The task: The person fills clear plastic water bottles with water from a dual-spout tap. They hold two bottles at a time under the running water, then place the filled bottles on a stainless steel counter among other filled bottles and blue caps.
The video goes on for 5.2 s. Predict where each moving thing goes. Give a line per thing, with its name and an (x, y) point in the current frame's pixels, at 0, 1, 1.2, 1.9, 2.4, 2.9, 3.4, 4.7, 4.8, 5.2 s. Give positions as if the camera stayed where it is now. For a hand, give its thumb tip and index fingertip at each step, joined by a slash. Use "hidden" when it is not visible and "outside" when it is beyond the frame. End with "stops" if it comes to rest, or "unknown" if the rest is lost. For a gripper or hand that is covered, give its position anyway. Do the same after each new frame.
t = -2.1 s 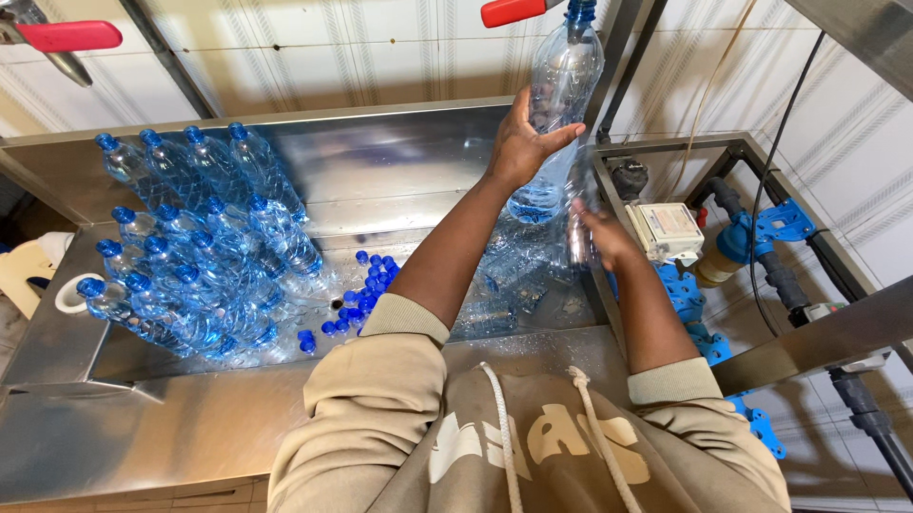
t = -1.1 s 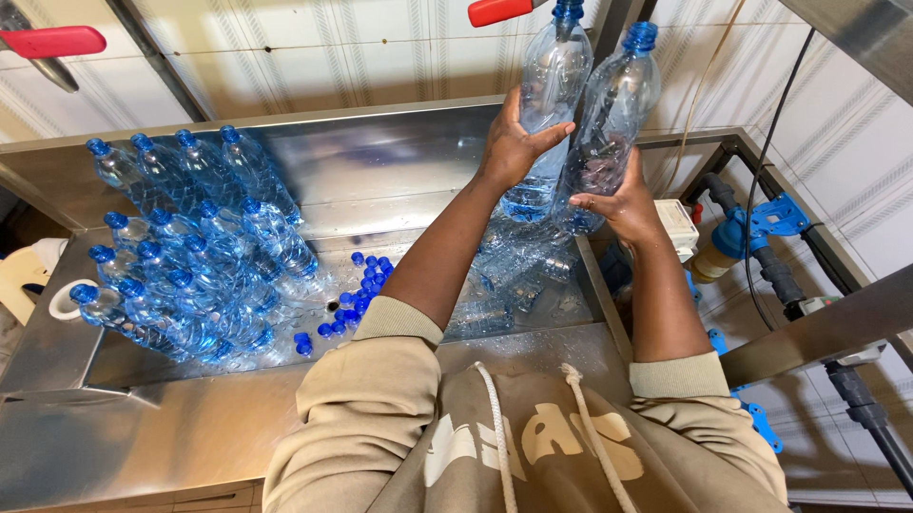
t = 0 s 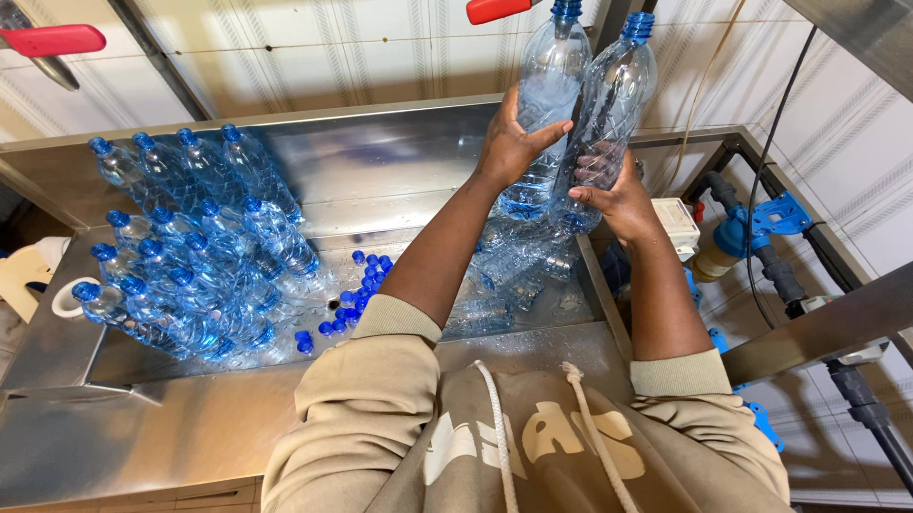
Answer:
clear plastic bottle with blue neck: (544, 114) (545, 113) (545, 111) (543, 112) (538, 106) (448, 165) (312, 178) (296, 171) stops
clear plastic bottle with blue neck: (605, 125) (607, 124) (607, 123) (613, 119) (612, 109) (570, 116) (583, 128) (559, 151) stops
left hand: (584, 121)/(547, 73) (584, 121)/(544, 71) (582, 122)/(543, 75) (583, 117)/(543, 87) (574, 124)/(528, 81) (480, 172)/(426, 145) (326, 149)/(269, 146) (371, 315)/(314, 308) (402, 294)/(375, 272) (473, 172)/(446, 138)
right hand: (566, 190)/(596, 142) (567, 193)/(599, 145) (567, 193)/(600, 146) (579, 180)/(638, 126) (590, 173)/(647, 111) (544, 175)/(596, 114) (531, 185)/(567, 153) (541, 178)/(581, 135) (540, 177)/(579, 133) (530, 190)/(556, 152)

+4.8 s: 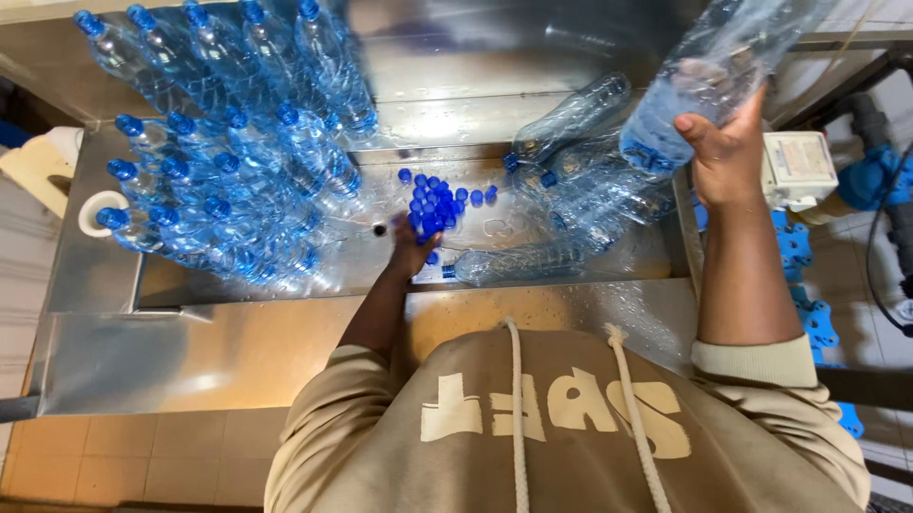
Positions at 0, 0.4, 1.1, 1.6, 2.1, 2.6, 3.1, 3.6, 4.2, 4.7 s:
clear plastic bottle with blue neck: (709, 74) (707, 69) (716, 55) (739, 14) (723, 26) (718, 12) (720, 9) (721, 8) (721, 13) (722, 19)
clear plastic bottle with blue neck: (516, 262) (516, 262) (530, 267) (531, 261) (627, 217) (787, 37) (807, 8) (805, 12) (794, 20) (797, 22)
left hand: (456, 226)/(425, 195) (580, 94)/(544, 36) (831, 10)/outside (841, 7)/outside outside outside outside outside outside (821, 4)/outside
right hand: (672, 108)/(742, 42) (652, 125)/(694, 66) (504, 254)/(497, 247) (492, 244)/(506, 235) (640, 188)/(630, 175) (736, 128)/(797, 55) (751, 108)/(802, 30) (718, 133)/(782, 51) (707, 140)/(768, 63) (701, 143)/(760, 71)

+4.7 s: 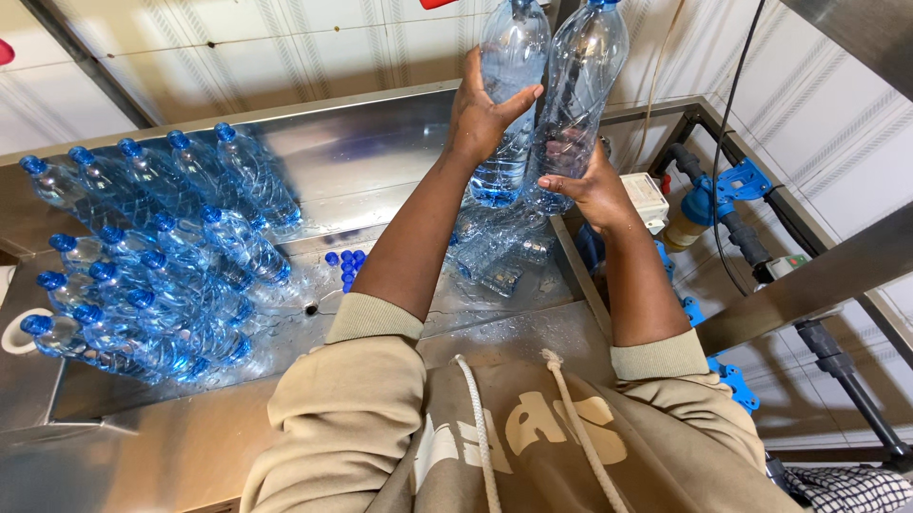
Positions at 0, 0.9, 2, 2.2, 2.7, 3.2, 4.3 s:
clear plastic bottle with blue neck: (508, 100) (507, 99) (502, 97) (483, 102) (327, 202) (239, 274) (239, 280)
clear plastic bottle with blue neck: (578, 100) (577, 99) (578, 85) (561, 93) (508, 97) (538, 116) (508, 129)
left hand: (553, 83)/(493, 31) (550, 85)/(496, 35) (543, 91)/(485, 33) (521, 110)/(461, 55) (368, 195)/(287, 181) (262, 257)/(190, 272) (512, 115)/(459, 67)
right hand: (535, 183)/(562, 131) (529, 177)/(567, 124) (558, 150)/(610, 102) (553, 159)/(597, 101) (468, 164)/(493, 120) (571, 131)/(536, 113) (501, 156)/(490, 140)

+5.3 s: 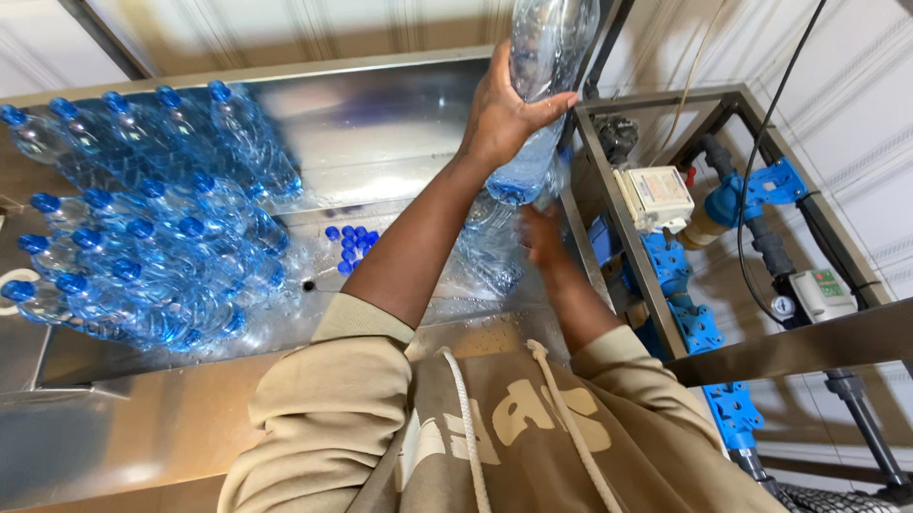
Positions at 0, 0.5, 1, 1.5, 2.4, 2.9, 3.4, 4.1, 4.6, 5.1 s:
clear plastic bottle with blue neck: (542, 200) (626, 73) stops
right hand: (519, 191)/(546, 201) (599, 121)/(635, 70) (557, 156)/(614, 93) (570, 156)/(611, 96) stops

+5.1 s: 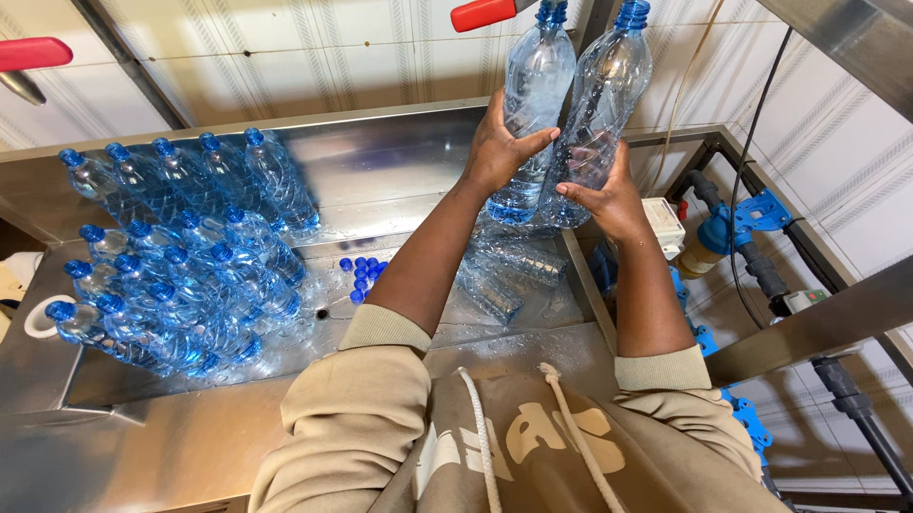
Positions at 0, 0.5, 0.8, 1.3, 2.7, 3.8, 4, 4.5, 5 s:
clear plastic bottle with blue neck: (532, 117) (531, 114) (513, 124) (441, 151) (251, 317) stops
clear plastic bottle with blue neck: (601, 117) (604, 111) (592, 115) (542, 111) (545, 135) (551, 140) (543, 129) (533, 120) (533, 114)
clear plastic bottle with blue neck: hidden hidden hidden (475, 206) (475, 206) (475, 206) (494, 211) (543, 223) (540, 216)
left hand: (570, 129)/(518, 76) (569, 124)/(521, 80) (547, 147)/(503, 97) (464, 178)/(411, 128) (311, 274)/(260, 291) (470, 153)/(446, 118) (565, 134)/(524, 74) (568, 130)/(535, 91) (567, 125)/(534, 85)
right hand: (555, 188)/(595, 133) (572, 172)/(635, 120) (582, 172)/(627, 113) (507, 166)/(556, 116) (499, 190)/(534, 151) (515, 198)/(542, 155) (516, 201)/(535, 156) (506, 203)/(511, 177) (508, 226)/(509, 190)

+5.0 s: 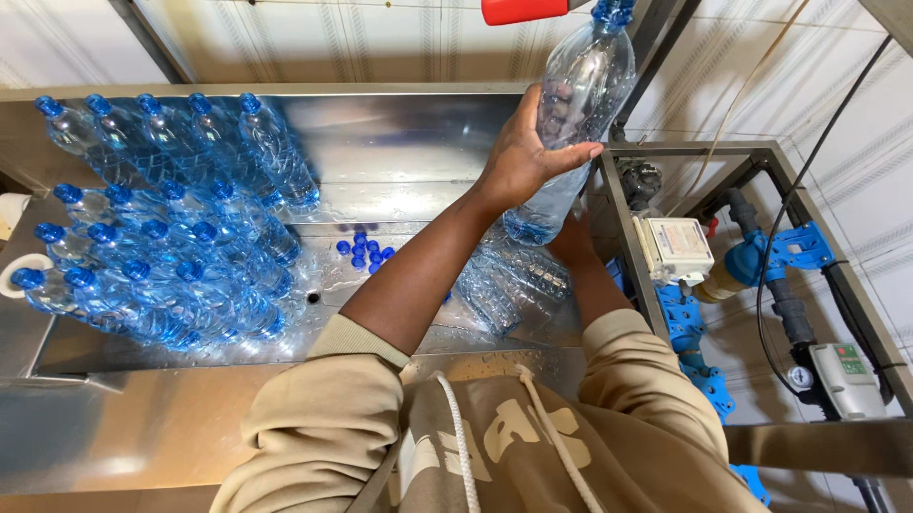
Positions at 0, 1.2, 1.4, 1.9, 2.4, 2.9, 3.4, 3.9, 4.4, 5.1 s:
clear plastic bottle with blue neck: (571, 125) (563, 134) (563, 133) (565, 132) (566, 134) (565, 133) (566, 135) (566, 135) (563, 132) (513, 135)
clear plastic bottle with blue neck: (559, 221) (637, 139) (635, 141) (645, 133) (644, 134) (647, 137) (647, 137) (649, 138) (647, 132) (612, 118)
left hand: (610, 147)/(577, 89) (615, 149)/(560, 77) (617, 150)/(568, 78) (615, 150)/(565, 81) (615, 151)/(570, 80) (615, 150)/(576, 76) (613, 150)/(574, 80) (612, 151)/(571, 81) (610, 145)/(558, 77) (539, 166)/(501, 101)
right hand: (523, 230)/(529, 190) (595, 206)/(637, 153) (594, 205)/(630, 152) (604, 205)/(640, 156) (599, 207)/(633, 153) (596, 208)/(635, 151) (596, 209)/(632, 151) (594, 210)/(633, 154) (594, 196)/(671, 143) (589, 186)/(657, 122)

